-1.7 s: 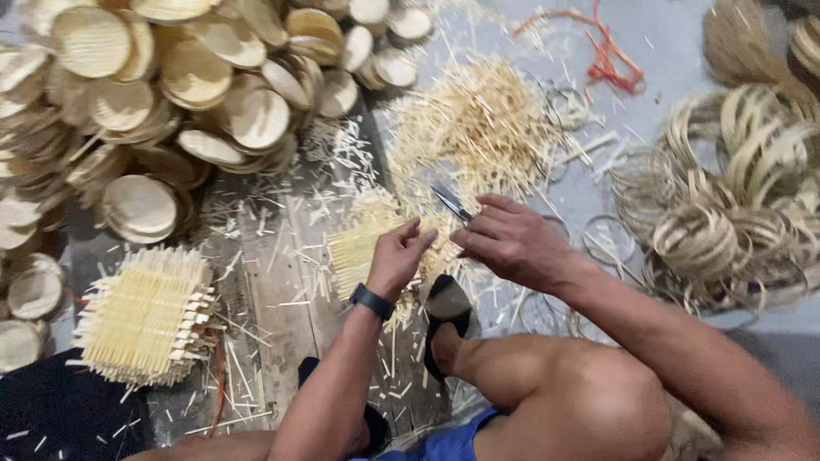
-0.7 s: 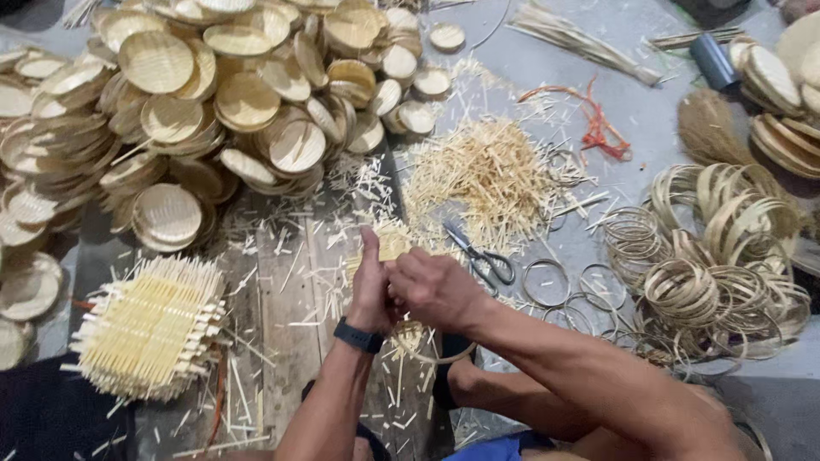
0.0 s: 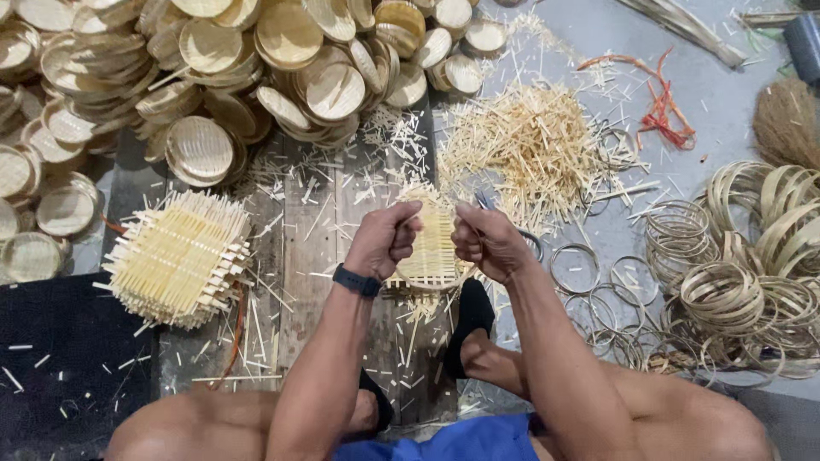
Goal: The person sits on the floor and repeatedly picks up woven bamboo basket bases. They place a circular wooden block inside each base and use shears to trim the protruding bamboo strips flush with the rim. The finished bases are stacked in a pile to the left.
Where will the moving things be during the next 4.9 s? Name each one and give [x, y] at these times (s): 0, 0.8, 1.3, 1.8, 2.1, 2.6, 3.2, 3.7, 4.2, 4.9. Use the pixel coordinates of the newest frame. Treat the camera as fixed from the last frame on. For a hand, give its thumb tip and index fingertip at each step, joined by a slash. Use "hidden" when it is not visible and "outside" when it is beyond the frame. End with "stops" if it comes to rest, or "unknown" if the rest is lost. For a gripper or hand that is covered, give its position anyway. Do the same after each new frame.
woven bamboo mat: [429, 247] [429, 247] [429, 247] [429, 247] [429, 247] [429, 247] [429, 247] [424, 241] [417, 245] [438, 226]
thin bamboo ring: [433, 251] [420, 246] [410, 258] [408, 266] [410, 267] [410, 270] [411, 271] [418, 272] [413, 280] [412, 255]
left hand: [415, 205]/[412, 221] [378, 202]/[378, 219] [380, 252]/[377, 249] [382, 264]/[376, 262] [384, 266]/[378, 263] [384, 271]/[378, 266] [388, 261]/[384, 257] [416, 240]/[415, 241] [413, 250]/[406, 258] [415, 282]/[419, 275]
right hand: [463, 205]/[471, 230] [464, 209]/[459, 232] [438, 251]/[440, 250] [434, 257]/[437, 253] [437, 258]/[440, 254] [435, 261]/[439, 259] [438, 258]/[444, 265] [411, 297]/[412, 313] [431, 263]/[434, 268] [525, 254]/[530, 249]

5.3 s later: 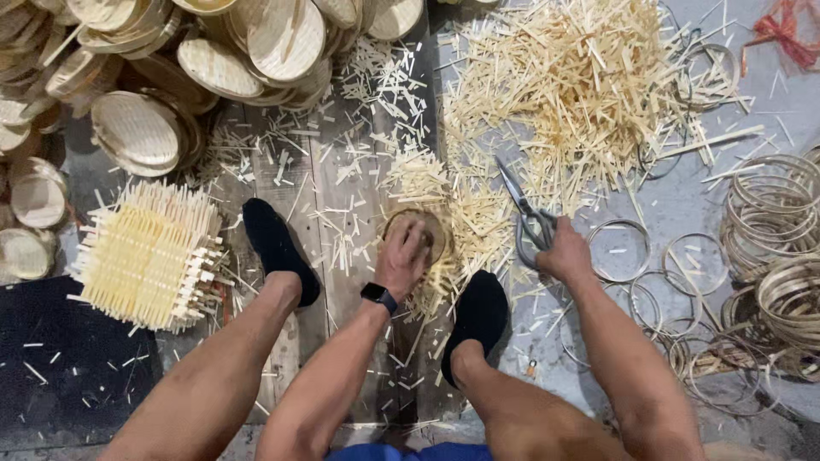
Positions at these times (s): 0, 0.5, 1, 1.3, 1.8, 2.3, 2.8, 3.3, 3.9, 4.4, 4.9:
metal shears with gray handles: [528, 214] [517, 266] [474, 251] [485, 240] [475, 236] [475, 235] [470, 236] [472, 241] [473, 241] [476, 239] [487, 237]
woven bamboo mat: [415, 238] [419, 232] [424, 237] [427, 237] [428, 242] [424, 244] [418, 250] [414, 253] [415, 254] [412, 251] [415, 257]
thin bamboo ring: [415, 238] [420, 232] [425, 237] [428, 237] [429, 243] [425, 244] [419, 250] [414, 253] [416, 255] [412, 251] [416, 257]
round wooden block with knob: [415, 237] [421, 233] [427, 238] [429, 239] [430, 245] [426, 248] [420, 253] [416, 255] [417, 256] [415, 253] [416, 260]
left hand: [427, 243]/[423, 211] [420, 252]/[415, 212] [441, 251]/[418, 228] [442, 256]/[426, 226] [427, 258]/[437, 230] [429, 262]/[422, 238] [423, 266]/[424, 244] [420, 265]/[413, 237] [430, 266]/[407, 234] [418, 269]/[412, 238] [414, 280]/[425, 247]
right hand: [544, 251]/[556, 229] [509, 290]/[534, 285] [487, 277]/[509, 267] [499, 261]/[522, 247] [495, 253]/[516, 237] [502, 248]/[520, 239] [500, 248]/[513, 236] [500, 252]/[513, 241] [498, 253]/[513, 243] [495, 251]/[515, 238] [506, 253]/[524, 246]

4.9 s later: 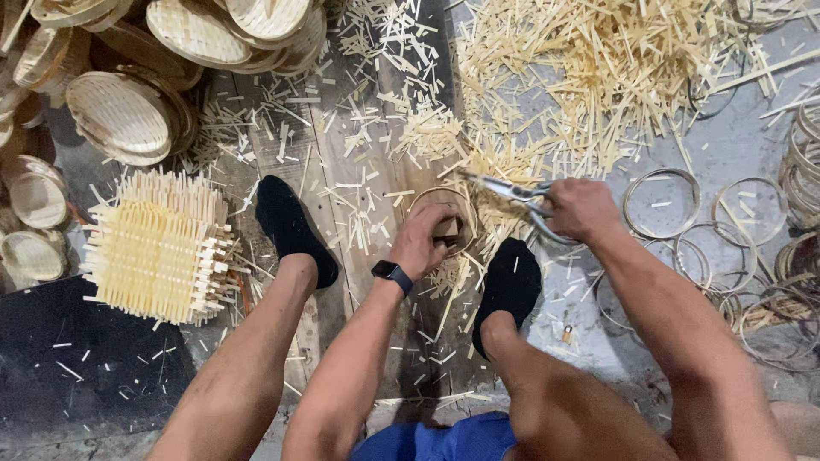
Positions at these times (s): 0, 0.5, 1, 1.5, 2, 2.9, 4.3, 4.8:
metal shears with gray handles: [520, 193] [573, 170] stops
round wooden block with knob: [443, 224] [460, 232] [455, 227] [450, 227] [457, 230] [458, 247] [434, 214] hidden
woven bamboo mat: [158, 246] [158, 246] [158, 246] [158, 246] [158, 246] [158, 246] [237, 173] [435, 222]
left hand: [442, 245]/[451, 210] [435, 214]/[428, 208] [420, 212]/[419, 215] [424, 228]/[425, 233] [420, 191]/[424, 200] [436, 214]/[435, 215] [289, 230]/[279, 207] [413, 234]/[388, 210]
right hand: [539, 208]/[558, 199] [488, 218]/[493, 211] [481, 226]/[482, 231] [479, 226]/[485, 224] [467, 228]/[466, 225] [487, 226]/[468, 218] [487, 209]/[474, 207] [467, 219]/[473, 200]

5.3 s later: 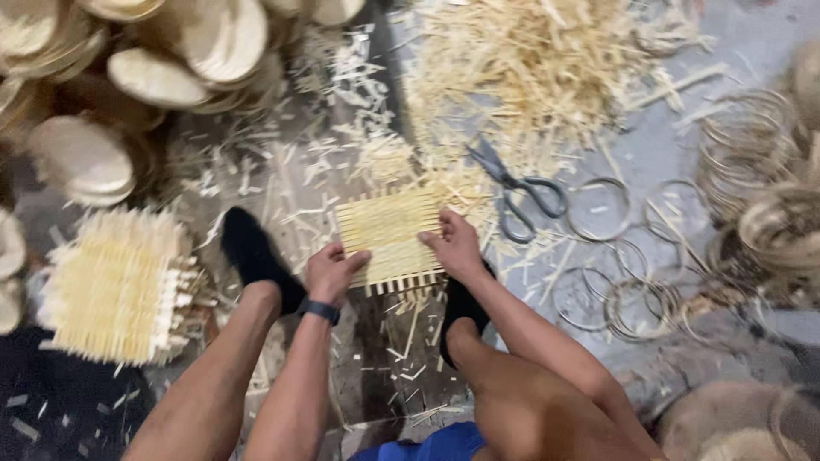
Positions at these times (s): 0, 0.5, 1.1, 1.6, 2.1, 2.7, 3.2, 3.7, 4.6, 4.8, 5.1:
thin bamboo ring: hidden hidden [530, 236] [464, 369] [436, 369] [384, 290] [382, 266] [396, 232] [397, 224] [400, 228] [403, 229]
left hand: [366, 256]/[357, 247] [337, 248]/[304, 240] [494, 246]/[494, 223] [388, 266]/[424, 276] [335, 251]/[367, 318] [330, 235]/[338, 254] [331, 223]/[328, 243] [357, 229]/[353, 224] [366, 224]/[360, 218] [369, 226]/[361, 220] [372, 227]/[365, 221]
right hand: [423, 235]/[436, 214] [614, 212]/[629, 207] [539, 242]/[540, 230] [425, 315]/[430, 300] [387, 331]/[387, 317] [423, 228]/[417, 255] [414, 215]/[414, 242] [427, 223]/[432, 214] stops

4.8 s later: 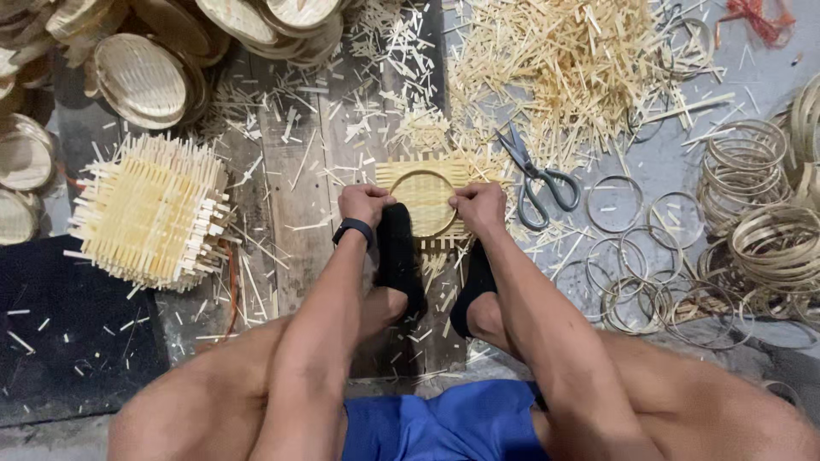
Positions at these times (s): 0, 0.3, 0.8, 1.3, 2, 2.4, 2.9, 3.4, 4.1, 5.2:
metal shears with gray handles: [536, 175] [536, 175] [536, 175] [536, 175] [536, 175] [536, 175] [536, 175] [537, 183] [521, 212] [486, 190]
woven bamboo mat: [423, 202] [423, 202] [423, 202] [436, 200] [429, 206] [418, 205] [416, 179] [454, 190] [444, 183] [450, 187]
thin bamboo ring: [422, 204] [424, 206] [424, 202] [430, 208] [426, 211] [414, 208] [407, 176] [437, 194] [434, 193] [441, 197]
left hand: [391, 199]/[383, 193] [393, 201]/[386, 194] [406, 178]/[400, 175] [428, 171]/[423, 174] [420, 176]/[417, 181] [395, 176]/[389, 187] [408, 176]/[401, 166] [430, 218]/[440, 183] [443, 206]/[422, 179] [449, 214]/[433, 188]
right hand: [453, 197]/[458, 192] [455, 200]/[460, 194] [457, 190]/[457, 200] [417, 238]/[418, 253] [448, 190]/[456, 200] [441, 188]/[452, 197] [607, 135]/[622, 132] [539, 221]/[556, 198] [510, 231]/[530, 221] [497, 210]/[522, 195]

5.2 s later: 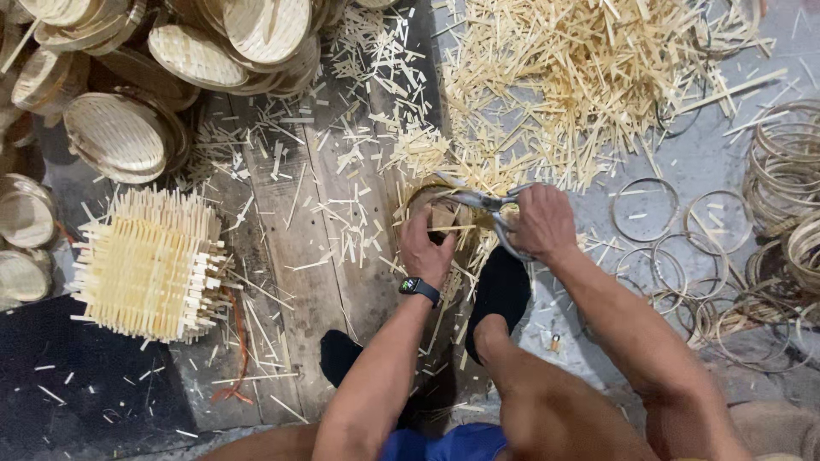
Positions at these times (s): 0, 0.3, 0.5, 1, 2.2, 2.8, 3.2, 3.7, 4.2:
metal shears with gray handles: [488, 205] [500, 206] [490, 206] [496, 211] [479, 213] [482, 214] [478, 215] [481, 214] [509, 209]
round wooden block with knob: [439, 218] [436, 222] [439, 224] [431, 227] [429, 232] stops
woven bamboo mat: [438, 216] [434, 219] [437, 223] [430, 227] stops
thin bamboo ring: [438, 216] [434, 219] [437, 223] [430, 227] stops
left hand: [448, 233]/[428, 208] [438, 242]/[431, 210] [439, 241]/[431, 208] [440, 234]/[422, 206] [434, 242]/[442, 219] [434, 251]/[432, 216] [433, 251]/[444, 225] [421, 259]/[445, 239] [418, 257]/[443, 242]
right hand: [503, 224]/[531, 206] [515, 222]/[539, 206] [518, 218]/[534, 204] [519, 219]/[532, 206] [495, 227]/[522, 209] [509, 226]/[525, 211] [499, 228]/[520, 213] [507, 223]/[522, 211] [524, 222]/[538, 212]

